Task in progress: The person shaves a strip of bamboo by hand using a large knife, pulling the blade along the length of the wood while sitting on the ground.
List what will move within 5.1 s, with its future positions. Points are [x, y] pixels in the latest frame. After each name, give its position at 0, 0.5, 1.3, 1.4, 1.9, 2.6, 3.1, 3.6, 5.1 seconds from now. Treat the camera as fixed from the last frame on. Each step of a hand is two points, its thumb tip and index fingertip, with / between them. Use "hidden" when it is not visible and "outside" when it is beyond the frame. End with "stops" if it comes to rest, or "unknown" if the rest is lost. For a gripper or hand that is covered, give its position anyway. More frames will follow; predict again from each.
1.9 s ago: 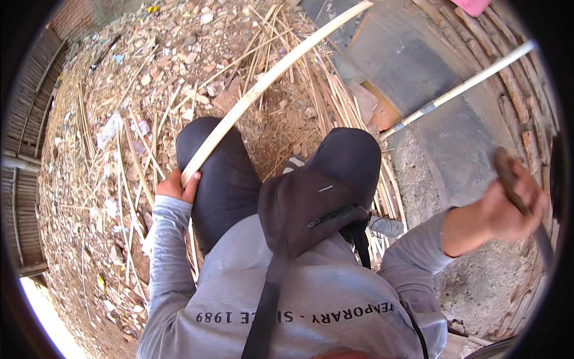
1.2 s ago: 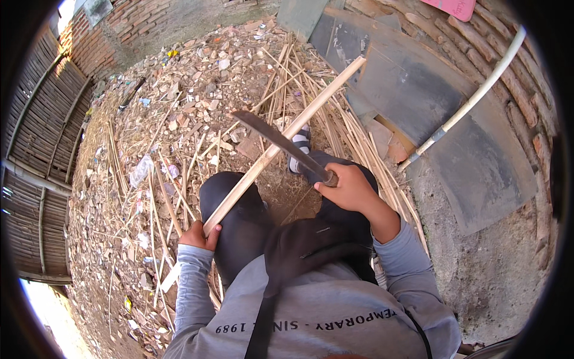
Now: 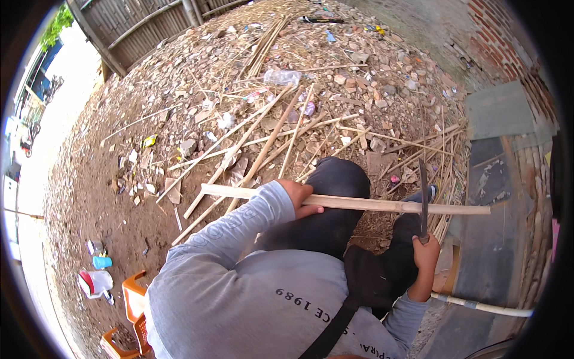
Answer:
long flat bamboo strip: [345, 203] [351, 203] [373, 210] [370, 215] [349, 221] [368, 225] [361, 222] stops
large dark-bladed knife: [424, 205] [394, 211] [390, 215] [390, 219] [422, 233] [412, 226] [397, 224] [392, 224] [401, 227]
left hand: [321, 211]/[299, 200] [317, 209]/[298, 197] [300, 201]/[280, 187] [290, 206]/[272, 190] [298, 203]/[299, 191] [303, 204]/[284, 194] [303, 202]/[287, 192] [301, 201]/[285, 191] [305, 198]/[284, 190]
right hand: [415, 236]/[420, 237] [398, 243]/[404, 245] [394, 252]/[397, 253] [393, 255]/[397, 256] [407, 264]/[413, 264] [408, 262]/[413, 266] [400, 260]/[406, 264] [395, 261]/[401, 266] [399, 262]/[404, 268]

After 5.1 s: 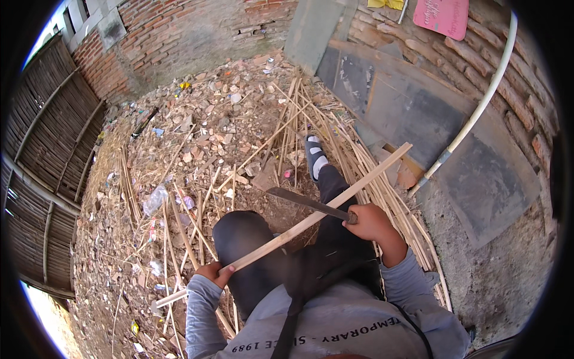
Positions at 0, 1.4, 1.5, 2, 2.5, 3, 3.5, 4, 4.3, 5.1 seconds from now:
large dark-bladed knife: [315, 205] [317, 197] [309, 208] [314, 202] [330, 184] [338, 179] [321, 198] [323, 197] [328, 189] [322, 197]
right hand: [345, 224]/[355, 221] [345, 221]/[354, 219] [340, 226]/[350, 223] [343, 223]/[352, 220] [351, 213]/[360, 211] [357, 209]/[366, 207] [347, 220]/[356, 218] stops

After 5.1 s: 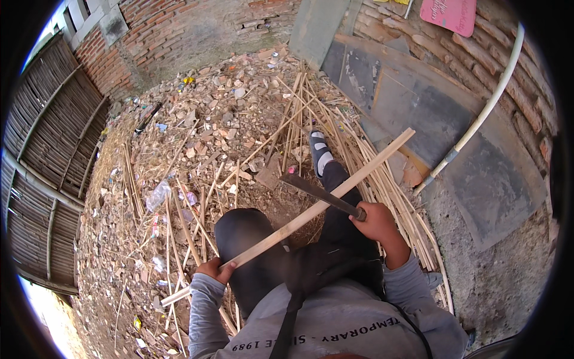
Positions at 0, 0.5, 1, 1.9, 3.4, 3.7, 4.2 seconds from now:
long flat bamboo strip: [292, 225] [294, 225] [293, 225] [294, 228] [295, 225] [296, 225] [293, 238]
large dark-bladed knife: [326, 196] [330, 194] [326, 198] [329, 204] [345, 178] [328, 196] [341, 199]
left hand: [236, 263]/[221, 269] [235, 262]/[222, 268] [236, 263]/[220, 269] [235, 264]/[217, 268] [235, 263]/[217, 269] [233, 264]/[215, 268] [231, 283]/[214, 283]
right hand: [351, 218]/[360, 216] [350, 220]/[359, 218] [348, 223]/[355, 220] [353, 224]/[360, 221] [366, 208]/[374, 205] [359, 213]/[368, 211] [366, 220]/[373, 217]

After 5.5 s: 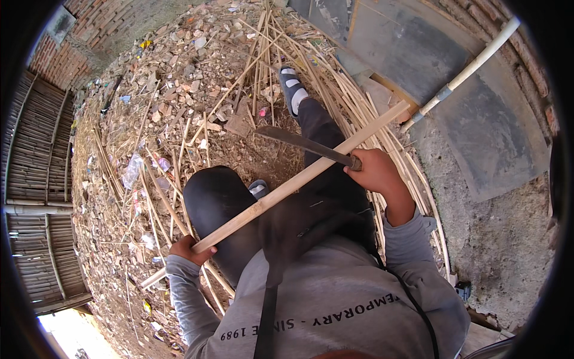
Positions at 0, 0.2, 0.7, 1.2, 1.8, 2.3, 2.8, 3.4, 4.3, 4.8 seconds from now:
large dark-bladed knife: [313, 146] [325, 133] [321, 137] [317, 146] [356, 120] [352, 125] [353, 129] [353, 129] [358, 126] [335, 130]
right hand: [348, 168]/[354, 164] [355, 162]/[362, 158] [354, 163]/[362, 160] [351, 168]/[360, 166] [367, 156]/[375, 155] [365, 158]/[375, 159] [369, 162]/[377, 161] [369, 162]/[377, 161] [377, 160]/[385, 158] [366, 160]/[374, 157]

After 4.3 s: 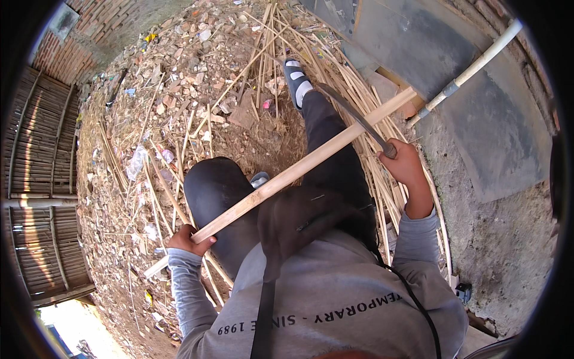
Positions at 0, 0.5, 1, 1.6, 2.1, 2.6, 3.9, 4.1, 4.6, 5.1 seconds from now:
long flat bamboo strip: [280, 181] [277, 179] [278, 177] [258, 188] [258, 184] [258, 192] [276, 191] stops
large dark-bladed knife: [361, 119] [337, 122] [346, 118] [322, 134] [288, 159] [290, 156] [287, 161] stops
left hand: [216, 240]/[194, 235] [220, 239]/[198, 234] [213, 229]/[199, 232] [213, 226]/[199, 228] [228, 229]/[210, 239] [229, 239]/[208, 242] [236, 244]/[213, 246] stops
right hand: [380, 154]/[388, 152] [368, 154]/[377, 151] [368, 158]/[378, 154] [347, 165]/[358, 161] [322, 180]/[332, 174] [324, 178]/[335, 173] [320, 182]/[331, 176] [318, 181]/[328, 175] stops

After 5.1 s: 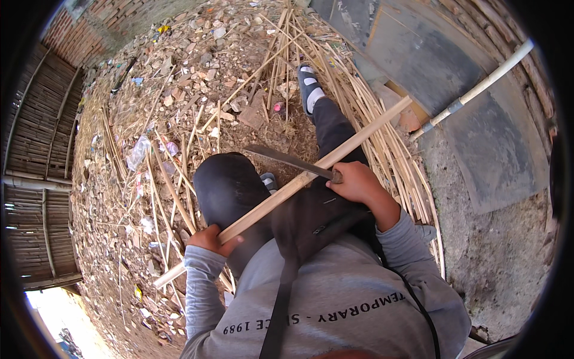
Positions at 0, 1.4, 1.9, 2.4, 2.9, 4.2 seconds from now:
long flat bamboo strip: [283, 193] [290, 190] [296, 185] [289, 191] stops
large dark-bladed knife: [297, 162] [299, 163] [327, 144] [323, 144] [336, 131] [337, 133]
right hand: [329, 185]/[337, 179] [331, 186]/[338, 178] [355, 178]/[363, 170] [349, 174]/[355, 166] [358, 166]/[364, 156] [359, 165]/[366, 155]

